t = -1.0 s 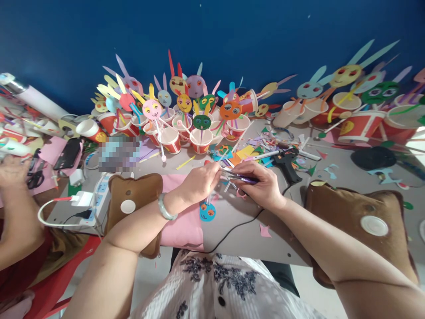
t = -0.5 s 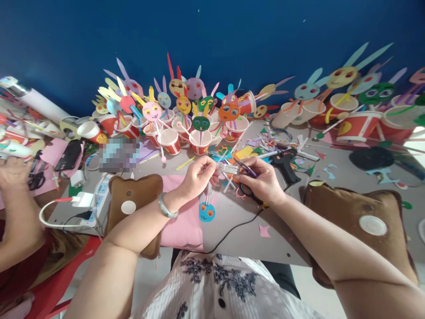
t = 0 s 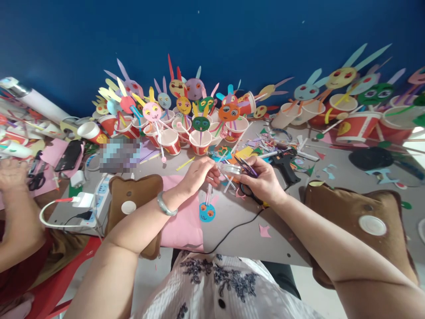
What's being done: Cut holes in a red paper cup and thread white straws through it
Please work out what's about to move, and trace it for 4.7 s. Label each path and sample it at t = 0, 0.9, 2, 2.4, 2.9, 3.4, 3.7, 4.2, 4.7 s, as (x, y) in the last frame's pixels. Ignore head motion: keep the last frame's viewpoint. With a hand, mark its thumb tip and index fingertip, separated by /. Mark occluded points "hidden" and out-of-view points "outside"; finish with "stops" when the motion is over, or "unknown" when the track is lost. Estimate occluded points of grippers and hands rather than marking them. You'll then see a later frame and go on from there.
small purple and black scissors: (246, 167) (247, 163) (243, 162) (241, 164) (300, 140) (342, 171) (348, 170) (342, 174) (348, 180)
roll of clear tape: (231, 170) (233, 173) (229, 180) (239, 180) (296, 140) (334, 177) (339, 176) stops
strip of clear tape: hidden hidden hidden hidden (210, 158) (209, 170) (210, 169) (225, 161) (229, 164)
left hand: (216, 161)/(216, 169) (219, 169)/(223, 170) (223, 178)/(227, 179) (224, 180)/(228, 180) (213, 163)/(215, 157) (212, 179)/(205, 176) (207, 178)/(205, 180) (228, 173)/(217, 174) (231, 178)/(222, 171)
right hand: (233, 176)/(245, 170) (237, 171)/(244, 167) (240, 170)/(242, 171) (238, 172)/(239, 172) (286, 146)/(297, 142) (339, 172)/(345, 170) (340, 170)/(348, 170) (331, 173)/(337, 171) (224, 165)/(226, 167)

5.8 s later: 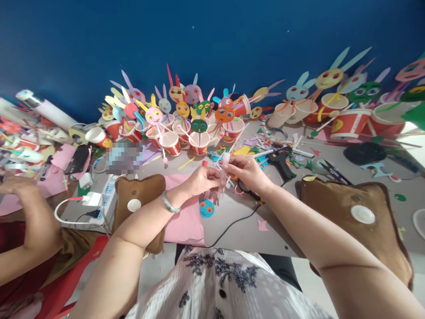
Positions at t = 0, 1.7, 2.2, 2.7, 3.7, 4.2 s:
red paper cup with gold emblem: (98, 136) (99, 137) (102, 138) (99, 137) (215, 167) (210, 170)
strip of clear tape: (225, 161) (214, 171) (214, 171) (214, 173) hidden hidden
left hand: (230, 184)/(222, 185) (96, 136)/(96, 137) (105, 136)/(104, 136) (97, 136)/(97, 134) (208, 156)/(209, 161) (201, 156)/(198, 164)
right hand: (221, 165)/(220, 168) (214, 182)/(213, 175) (215, 182)/(214, 179) (214, 183)/(214, 181) (220, 181)/(215, 166) (218, 182)/(213, 170)

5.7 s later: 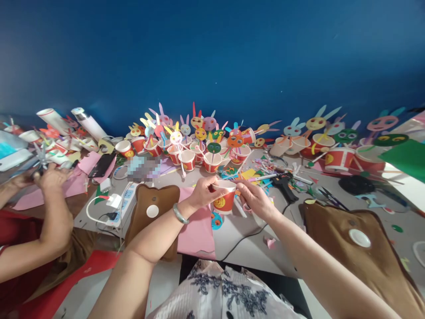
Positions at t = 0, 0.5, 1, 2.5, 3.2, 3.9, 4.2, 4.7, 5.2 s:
red paper cup with gold emblem: (224, 197) (232, 190) stops
left hand: (228, 190)/(211, 190) (231, 197)/(227, 197) (234, 197)/(230, 201) (234, 201)/(224, 205) (233, 199)/(226, 198) (232, 200)/(227, 203) (232, 198)/(229, 198) (232, 200)/(228, 202) (232, 198)/(226, 197)
right hand: (236, 184)/(229, 187) (227, 197)/(231, 184) (229, 197)/(235, 175) (227, 201)/(235, 180) stops

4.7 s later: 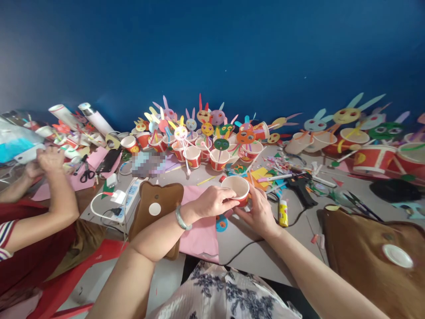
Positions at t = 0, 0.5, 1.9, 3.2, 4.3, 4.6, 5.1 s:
red paper cup with gold emblem: (236, 191) (237, 191) (236, 190) (236, 191) (234, 219) (234, 216) (235, 214)
left hand: (239, 202)/(234, 204) (239, 200)/(233, 199) (240, 200)/(234, 198) (238, 201)/(231, 200) (244, 231)/(221, 215) (242, 226)/(220, 212) (243, 226)/(221, 214)
right hand: (233, 203)/(243, 180) (233, 203)/(243, 180) (232, 204)/(240, 182) (233, 205)/(241, 182) (196, 171)/(193, 155) (195, 164)/(194, 163) (192, 165)/(192, 162)

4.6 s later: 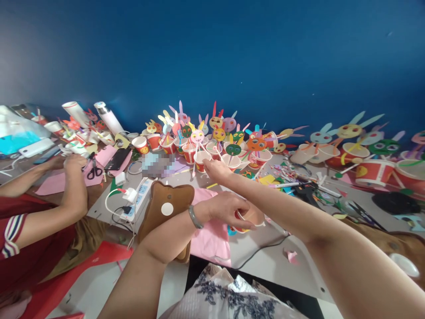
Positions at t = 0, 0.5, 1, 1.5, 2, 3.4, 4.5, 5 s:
red paper cup with gold emblem: (249, 219) (250, 218) (250, 215) (251, 213) (251, 212) (250, 203) (250, 210) (249, 210)
pink bunny cup with yellow ears: (203, 161) (200, 158) (311, 148) (285, 154) stops
left hand: (258, 229)/(235, 215) (258, 230)/(235, 217) (259, 228)/(235, 214) (257, 227)/(235, 214) (256, 226)/(234, 212) (258, 217)/(236, 208) (257, 224)/(239, 210) (255, 223)/(236, 210)
right hand: (206, 167)/(204, 167) (208, 168)/(206, 165) (315, 157)/(313, 155) (286, 158)/(286, 159) (285, 158)/(288, 153) (274, 170)/(278, 168) (194, 162)/(190, 153) (200, 162)/(194, 155)

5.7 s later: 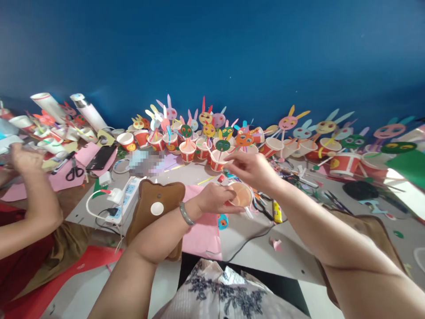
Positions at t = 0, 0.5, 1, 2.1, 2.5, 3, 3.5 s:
red paper cup with gold emblem: (240, 197) (241, 194) (223, 178) (211, 168) stops
black hot glue gun: hidden (294, 186) (294, 186) (294, 186) (292, 185) (308, 178) (285, 180)
left hand: (245, 211)/(227, 201) (245, 208)/(231, 200) (239, 194)/(233, 177) (225, 175)/(216, 165) (224, 176)/(211, 163) (224, 176)/(212, 164) (225, 176)/(215, 163)
right hand: (223, 164)/(222, 163) (237, 204)/(235, 184) (258, 190)/(252, 181) (261, 194)/(259, 193) (289, 194)/(295, 190) (304, 184)/(310, 180) (287, 193)/(285, 189)

